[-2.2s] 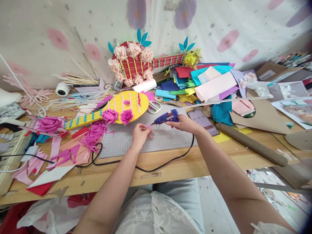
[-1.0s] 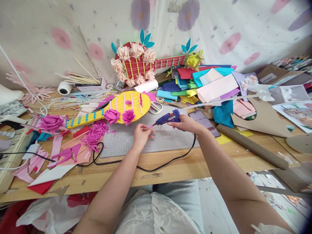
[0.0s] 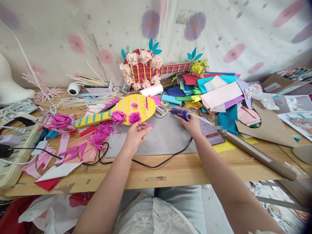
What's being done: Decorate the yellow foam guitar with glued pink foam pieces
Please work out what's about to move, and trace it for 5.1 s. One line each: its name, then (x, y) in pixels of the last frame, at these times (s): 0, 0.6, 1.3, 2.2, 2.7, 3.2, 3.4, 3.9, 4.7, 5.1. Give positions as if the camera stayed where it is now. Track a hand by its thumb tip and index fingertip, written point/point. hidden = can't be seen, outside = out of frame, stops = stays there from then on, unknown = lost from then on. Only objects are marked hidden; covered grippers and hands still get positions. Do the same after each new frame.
small pink foam petal: (149, 126) (123, 120) hidden hidden hidden hidden hidden hidden hidden hidden
left hand: (153, 127)/(146, 125) (129, 121)/(121, 119) (132, 125)/(125, 122) (134, 130)/(130, 131) (134, 129)/(130, 127) (134, 129)/(128, 125) (134, 128)/(129, 124) (132, 122)/(129, 124) (119, 118)/(113, 116) (134, 132)/(134, 129)
right hand: (179, 117)/(185, 117) (138, 127)/(141, 119) (133, 119)/(134, 108) (135, 122)/(136, 112) (136, 122)/(136, 112) (136, 122)/(136, 112) (136, 122)/(136, 112) (134, 121)/(136, 112) (157, 121)/(157, 117) (157, 125)/(155, 126)

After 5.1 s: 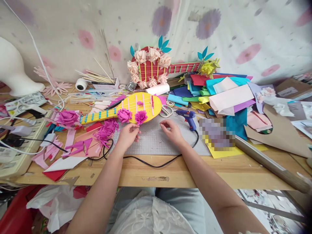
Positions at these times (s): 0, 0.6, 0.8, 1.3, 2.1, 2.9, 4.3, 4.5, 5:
small pink foam petal: hidden hidden hidden hidden hidden (141, 103) (153, 109) (154, 111) (162, 128)
left hand: (139, 130)/(139, 128) (140, 125)/(139, 125) (137, 124)/(137, 124) (129, 121)/(134, 120) (130, 103)/(131, 101) (139, 104)/(139, 106) (153, 110)/(155, 102) (155, 113)/(158, 106) (164, 131)/(162, 124)
right hand: (162, 125)/(160, 125) (160, 128)/(159, 127) (161, 128)/(159, 128) (161, 128)/(160, 127) (168, 126)/(166, 125) (172, 125)/(170, 125) (174, 125)/(172, 126) (174, 125)/(172, 126) (166, 126)/(167, 123)

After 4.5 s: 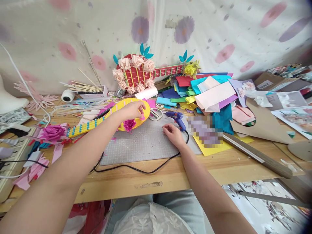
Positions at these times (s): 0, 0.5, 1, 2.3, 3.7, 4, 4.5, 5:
blue hot glue gun: (175, 117) (175, 117) (175, 117) (174, 121) (163, 128) stops
small pink foam petal: (142, 117) (152, 133) (145, 134) stops
left hand: (143, 119)/(145, 111) (154, 135)/(151, 128) (147, 136)/(144, 130) (146, 132)/(145, 132) stops
right hand: (163, 128)/(163, 129) (155, 130)/(156, 127) (155, 134)/(153, 128) (169, 124)/(171, 128) (160, 132)/(163, 132) stops

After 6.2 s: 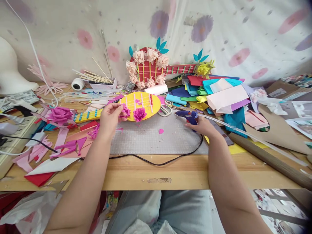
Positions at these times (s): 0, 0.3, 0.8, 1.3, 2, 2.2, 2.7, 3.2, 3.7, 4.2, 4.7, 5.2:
small pink foam petal: (121, 105) (127, 112) (128, 116) (135, 119) hidden hidden hidden hidden hidden hidden hidden hidden
left hand: (126, 107)/(123, 107) (129, 113)/(121, 111) (130, 117)/(122, 116) (137, 122)/(131, 119) (137, 121)/(132, 118) (138, 121)/(133, 117) (136, 124)/(130, 117) (135, 123)/(128, 117) (135, 124)/(128, 117) (130, 120)/(124, 116) (153, 132)/(155, 129) (153, 132)/(155, 128)
right hand: (185, 124)/(192, 123) (163, 131)/(167, 121) (137, 117)/(139, 104) (140, 116)/(139, 107) (140, 117)/(139, 109) (141, 117)/(139, 110) (140, 117)/(139, 110) (140, 117)/(140, 109) (140, 118)/(139, 109) (144, 108)/(144, 103) (163, 130)/(162, 127) (161, 132)/(158, 124)

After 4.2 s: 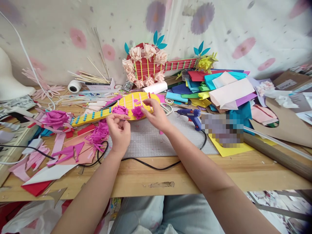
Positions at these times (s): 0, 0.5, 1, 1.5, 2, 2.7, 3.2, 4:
blue hot glue gun: (192, 114) (192, 114) (192, 114) (192, 114) (192, 114) (191, 115) (177, 120) (172, 122)
small pink foam petal: hidden hidden (162, 131) (155, 128) (156, 127) (152, 126) stops
small pink foam petal: (161, 133) (161, 133) (162, 132) (157, 128) (159, 129) (161, 130) stops
left hand: (128, 122)/(121, 118) (153, 133)/(155, 130) (153, 133)/(155, 129) (155, 132)/(154, 126) (157, 130)/(154, 127) (154, 125)/(151, 127) stops
right hand: (142, 108)/(142, 103) (164, 130)/(163, 127) (162, 132)/(158, 124) (154, 130)/(155, 121) (156, 129)/(157, 118) (192, 121)/(198, 122) (173, 125)/(176, 127) (167, 128)/(174, 131)

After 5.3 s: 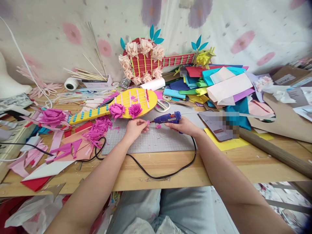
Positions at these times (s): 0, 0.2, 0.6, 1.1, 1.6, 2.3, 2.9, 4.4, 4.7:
blue hot glue gun: (169, 118) (180, 113) (188, 107) stops
small pink foam petal: (148, 122) (148, 122) (149, 123) (153, 113) (152, 107) (147, 100) (141, 105) (139, 106) hidden
left hand: (151, 121)/(148, 123) (150, 121)/(148, 123) (151, 122)/(147, 123) (155, 115)/(151, 116) (156, 108)/(152, 109) (143, 110)/(139, 93) (138, 109)/(140, 100) stops
right hand: (165, 125)/(170, 127) (174, 118)/(178, 121) (181, 110)/(184, 115) (172, 129)/(177, 126) (154, 108)/(160, 104) (150, 103)/(149, 99) (146, 109)/(144, 104) (142, 106)/(143, 100) unknown

